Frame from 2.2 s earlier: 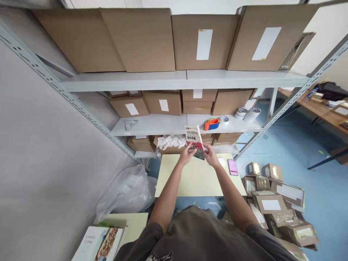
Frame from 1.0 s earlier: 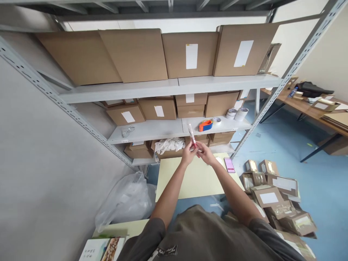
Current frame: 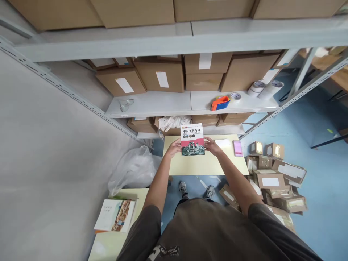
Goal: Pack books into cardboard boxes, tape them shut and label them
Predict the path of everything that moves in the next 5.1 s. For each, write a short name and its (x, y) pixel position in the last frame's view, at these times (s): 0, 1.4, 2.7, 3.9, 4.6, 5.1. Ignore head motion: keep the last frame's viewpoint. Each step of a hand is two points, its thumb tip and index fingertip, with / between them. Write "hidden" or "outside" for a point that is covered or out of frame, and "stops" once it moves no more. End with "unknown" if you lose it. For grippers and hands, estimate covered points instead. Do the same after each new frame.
pink and white book: (192, 139) (172, 147) stops
orange and blue tape dispenser: (220, 104) (220, 104) hidden (234, 160) stops
left hand: (183, 147)/(181, 138) (166, 147)/(165, 142) (199, 124)/(198, 116) (204, 143)/(206, 137) (209, 150)/(210, 144) (178, 163)/(177, 156)
right hand: (203, 146)/(202, 139) (180, 144)/(182, 141) unknown

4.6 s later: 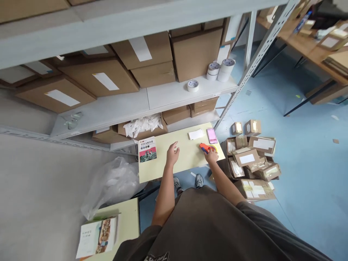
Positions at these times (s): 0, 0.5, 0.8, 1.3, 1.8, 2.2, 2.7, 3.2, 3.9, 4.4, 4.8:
white foam wrapping sheet: hidden hidden hidden hidden hidden hidden hidden hidden (47, 219) (124, 177) (160, 171)
left hand: (177, 147)/(178, 141) (146, 170)/(143, 163) (111, 204)/(106, 199) (102, 202)/(102, 198) (113, 196)/(108, 187) (109, 193)/(103, 188) (99, 199)/(98, 194) (93, 205)/(89, 201) (61, 225)/(70, 217) (121, 185)/(124, 183) (144, 169)/(135, 161)
right hand: (205, 150)/(208, 149) (172, 145)/(171, 138) (134, 171)/(131, 165) (112, 188)/(109, 184) (124, 183)/(123, 179) (129, 183)/(127, 179) (126, 184)/(124, 184) (103, 189)/(101, 189) (72, 220)/(77, 210) (135, 176)/(143, 172) (164, 156)/(169, 156)

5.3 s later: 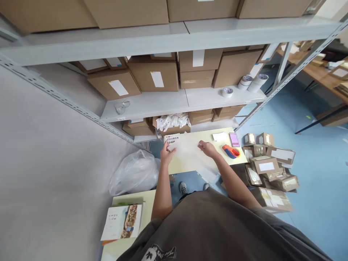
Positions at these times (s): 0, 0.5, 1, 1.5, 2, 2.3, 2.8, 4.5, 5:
pink and white book: (172, 142) (172, 142) (172, 142) (172, 142) (172, 142) (172, 142) (172, 142) (186, 159) (183, 159)
white foam wrapping sheet: (190, 154) (191, 155) (194, 155) (195, 158) (193, 158) (191, 160) (189, 160) (199, 157) (199, 157)
left hand: (178, 149)/(169, 140) (183, 151)/(180, 156) (181, 156)/(182, 160) (187, 164)/(185, 158) (184, 168)/(180, 159) (177, 169)/(176, 165) (168, 167)/(171, 164) (179, 168)/(179, 170) (177, 166)/(177, 166)
right hand: (199, 146)/(198, 147) (199, 149)/(199, 148) (207, 155)/(206, 149) (203, 162)/(203, 155) (203, 163)/(200, 155) (198, 159)/(195, 152) (189, 162)/(186, 155) (191, 161)/(193, 160) (189, 168)/(187, 161)

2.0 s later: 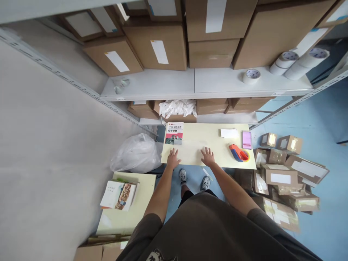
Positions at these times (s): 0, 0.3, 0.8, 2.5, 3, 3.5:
pink and white book: (175, 133) (175, 133) (175, 133) (182, 151) stops
white foam wrapping sheet: (191, 152) (188, 154) (186, 153) (199, 151) stops
left hand: (180, 161)/(178, 150) (171, 161)/(171, 156) (163, 156)/(167, 154) (175, 160)/(175, 161) (174, 157)/(174, 156) (173, 157)/(174, 156)
right hand: (202, 159)/(201, 150) (196, 155)/(195, 146) (185, 156)/(184, 148) (187, 156)/(191, 154) (186, 161)/(185, 153) (185, 163)/(185, 153)

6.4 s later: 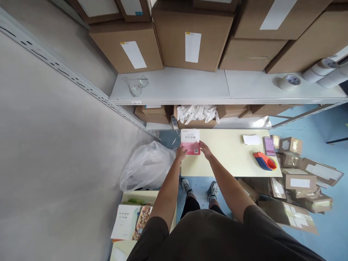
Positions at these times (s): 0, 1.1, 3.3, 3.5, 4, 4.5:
pink and white book: (190, 142) (198, 145) stops
white foam wrapping sheet: (190, 136) (196, 140) stops
large flattened cardboard box: outside outside outside outside outside (150, 237)
left hand: (187, 150)/(188, 149) (203, 190)/(195, 182) outside outside outside outside
right hand: (198, 144)/(197, 141) (226, 168)/(220, 157) outside outside unknown

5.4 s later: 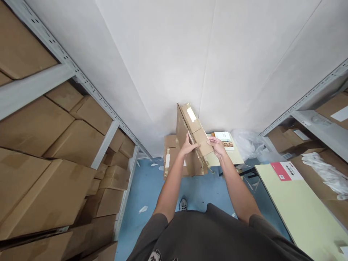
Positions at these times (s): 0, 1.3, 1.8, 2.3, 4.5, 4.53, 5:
large flattened cardboard box: (185, 138) (184, 157) (181, 157) (180, 159) hidden hidden (231, 132)
small cardboard box with white labels: (197, 132) (221, 143) (277, 116) (217, 135) (292, 179) (291, 178) (327, 190)
left hand: (199, 145)/(189, 132) (169, 164)/(166, 157) (165, 165)/(161, 158) (175, 157)/(173, 156) (269, 162)/(268, 160) (269, 162)/(268, 160) (317, 189)/(311, 184)
right hand: (207, 142)/(208, 139) (245, 148)/(248, 147) (263, 145)/(266, 144) (233, 155)/(233, 154) (297, 212)/(301, 213) (298, 211)/(302, 213) (317, 211)/(317, 207)

